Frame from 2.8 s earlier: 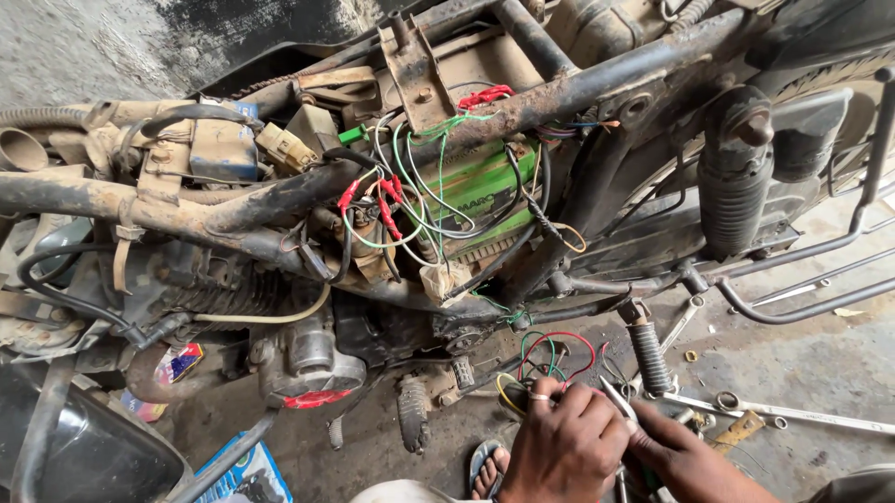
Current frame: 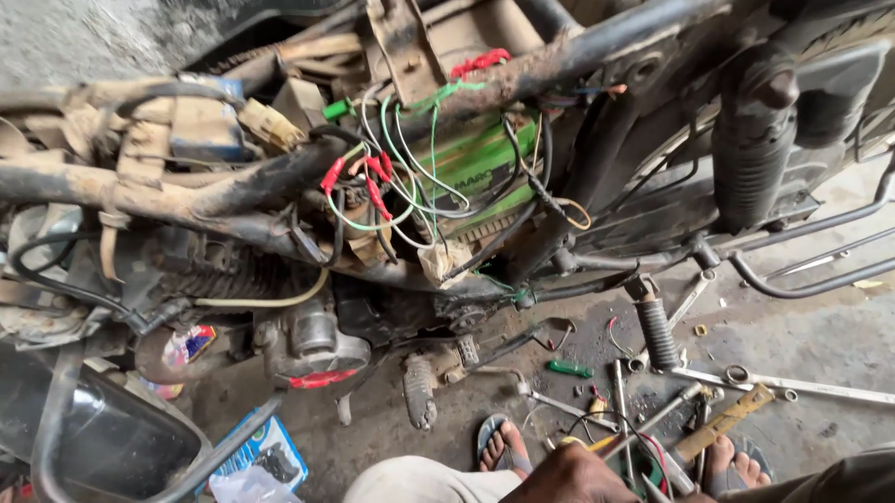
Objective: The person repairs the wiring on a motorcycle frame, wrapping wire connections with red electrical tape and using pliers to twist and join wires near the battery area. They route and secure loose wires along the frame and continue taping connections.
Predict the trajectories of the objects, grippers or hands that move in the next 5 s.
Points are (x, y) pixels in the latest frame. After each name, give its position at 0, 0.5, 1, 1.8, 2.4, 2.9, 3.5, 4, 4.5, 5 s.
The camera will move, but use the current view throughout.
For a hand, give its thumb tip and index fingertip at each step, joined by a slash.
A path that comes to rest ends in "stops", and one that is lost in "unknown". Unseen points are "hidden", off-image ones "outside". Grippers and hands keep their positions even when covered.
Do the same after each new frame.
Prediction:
needle-nose pliers with green handles: hidden hidden (737, 421) (756, 366) (690, 461) (736, 424) (699, 460) (683, 436) (667, 411) (641, 402)
bundle of multicoloured scrap wires: hidden hidden (621, 464) (587, 444) (562, 387) (556, 373) stops

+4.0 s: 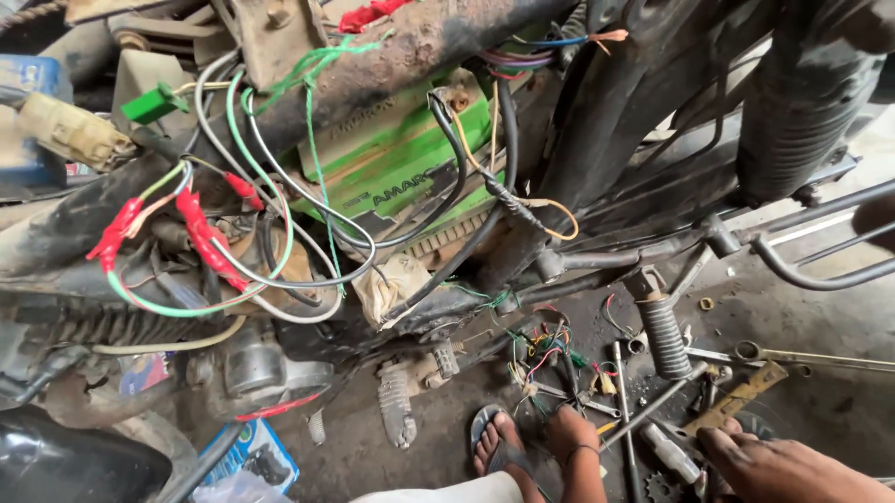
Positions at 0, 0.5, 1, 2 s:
needle-nose pliers with green handles: (704, 425) (687, 401) (658, 395) (626, 375)
left hand: (574, 418)/(576, 419) (581, 355)/(579, 361) (607, 405)/(598, 407) (621, 419)/(617, 419)
right hand: (730, 468)/(725, 453) (698, 439)/(686, 383) (671, 441)/(675, 395) (645, 434)/(631, 362)

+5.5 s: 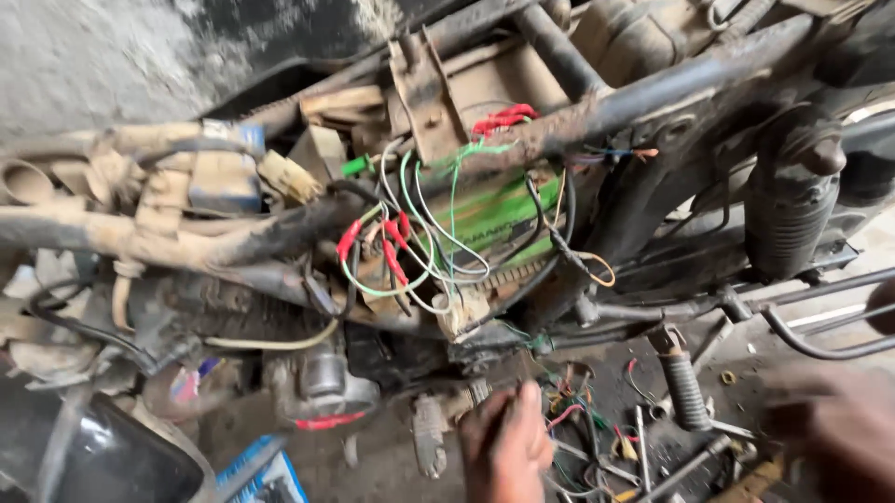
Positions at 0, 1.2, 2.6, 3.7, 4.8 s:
needle-nose pliers with green handles: hidden (697, 340) (622, 326) (633, 355) (709, 389)
short thin piece of wire: hidden (614, 345) hidden hidden (670, 357)
right hand: (793, 421)/(771, 392) (669, 353)/(646, 348) (616, 373)/(607, 316) (627, 395)/(615, 355) (744, 385)/(687, 378)

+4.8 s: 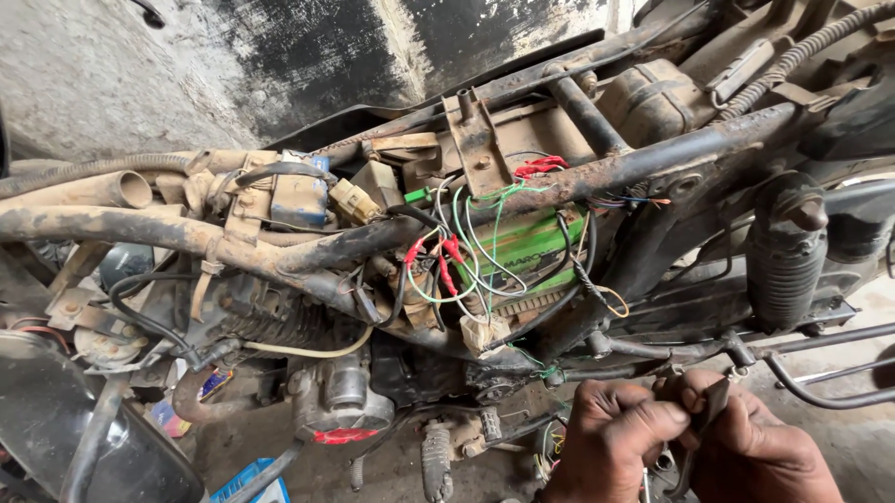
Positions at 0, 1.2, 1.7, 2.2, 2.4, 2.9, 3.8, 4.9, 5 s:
short thin piece of wire: (674, 373) (603, 354) (645, 346) (657, 330) (659, 317) (680, 249) (667, 228) (649, 219) (649, 219)
blue and black leads with bare copper tip: (649, 201) (649, 201) (649, 201) (649, 201) (649, 201) (649, 201) (673, 202) (659, 202) (658, 202)
left hand: (673, 422)/(677, 442) (599, 370)/(613, 367) (643, 360)/(643, 344) (651, 351)/(647, 332) (659, 339)/(654, 320) (673, 258)/(671, 260) (666, 212)/(664, 213) (650, 214)/(651, 212) (652, 213)/(652, 213)

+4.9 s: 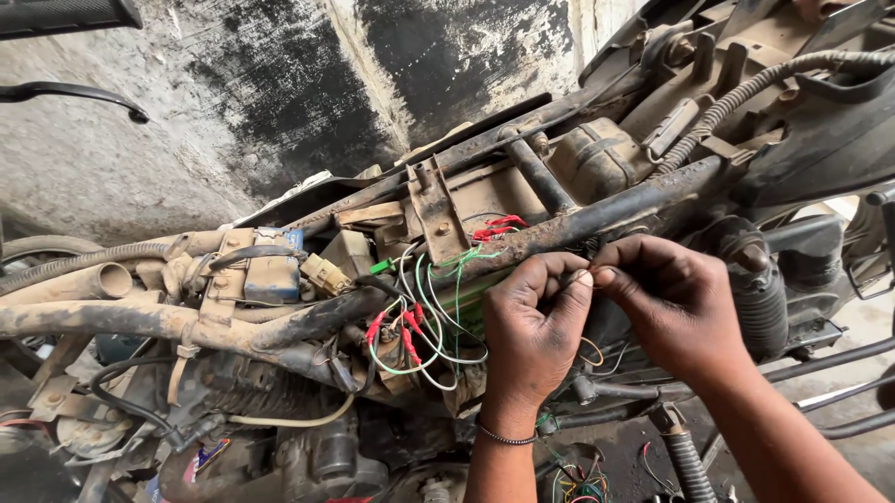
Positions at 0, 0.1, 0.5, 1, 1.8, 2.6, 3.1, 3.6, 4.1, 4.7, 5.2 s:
blue and black leads with bare copper tip: (590, 260) (589, 260) (581, 259) (575, 252) (576, 257) (574, 261) (581, 260) (576, 265) (574, 272) stops
left hand: (582, 272)/(585, 269) (584, 272)/(586, 270) (572, 264)/(579, 273) (571, 263)/(576, 266) (573, 274)/(568, 286) (573, 274)/(569, 279) (581, 276)/(579, 280) (576, 271)/(581, 289) (573, 281)/(590, 273) (573, 286)/(590, 270) (573, 293)/(589, 282)
right hand: (600, 274)/(596, 269) (598, 275)/(596, 270) (599, 272)/(583, 275) (591, 280)/(592, 263) (585, 276)/(587, 269) (599, 278)/(596, 264) (594, 278)/(609, 255) (600, 284)/(596, 259) (591, 283)/(591, 287) (604, 305)/(592, 264) (601, 307)/(606, 287)

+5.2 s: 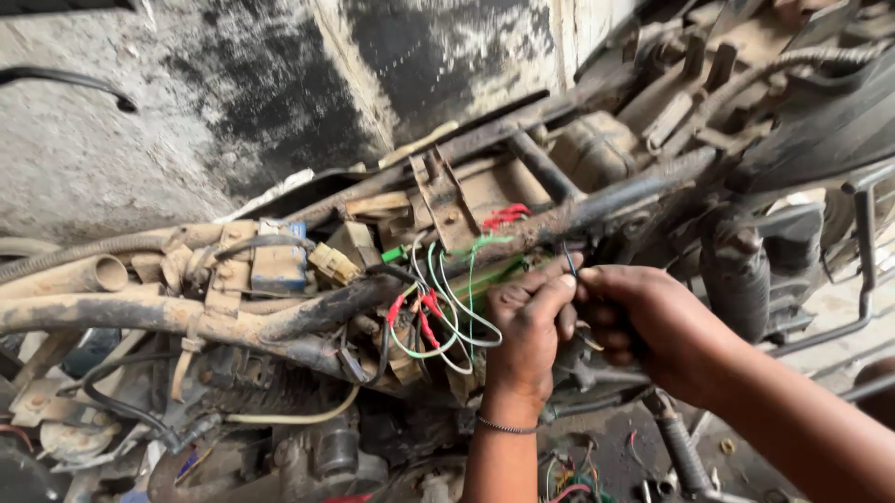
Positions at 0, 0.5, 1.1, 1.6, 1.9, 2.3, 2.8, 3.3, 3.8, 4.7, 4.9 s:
right hand: (597, 293)/(601, 274) (592, 302)/(585, 284) (623, 295)/(598, 268) (614, 283)/(601, 279) (622, 296)/(611, 263) (605, 288)/(607, 283) (604, 290)/(590, 254) (611, 292)/(591, 262) (604, 274)/(594, 288) (595, 293)/(595, 282) (611, 275)/(606, 277)

